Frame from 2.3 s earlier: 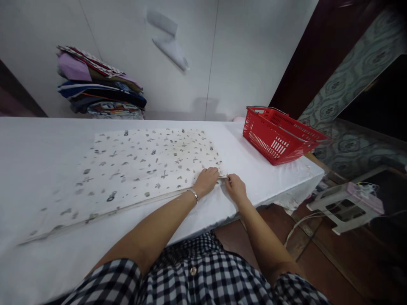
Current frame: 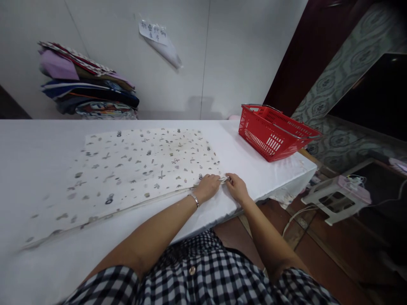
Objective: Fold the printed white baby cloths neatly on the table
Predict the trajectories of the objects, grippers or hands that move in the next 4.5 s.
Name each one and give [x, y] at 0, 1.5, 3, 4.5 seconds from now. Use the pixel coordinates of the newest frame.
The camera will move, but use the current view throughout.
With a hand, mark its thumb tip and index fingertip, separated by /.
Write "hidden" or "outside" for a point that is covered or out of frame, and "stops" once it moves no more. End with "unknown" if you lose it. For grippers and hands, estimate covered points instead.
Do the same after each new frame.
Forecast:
left hand: [218, 184]/[218, 186] [210, 186]/[210, 186] [197, 188]/[198, 189] [169, 195]/[171, 193]
right hand: [228, 181]/[225, 175] [221, 184]/[219, 182] [208, 189]/[205, 184] [200, 188]/[197, 188]

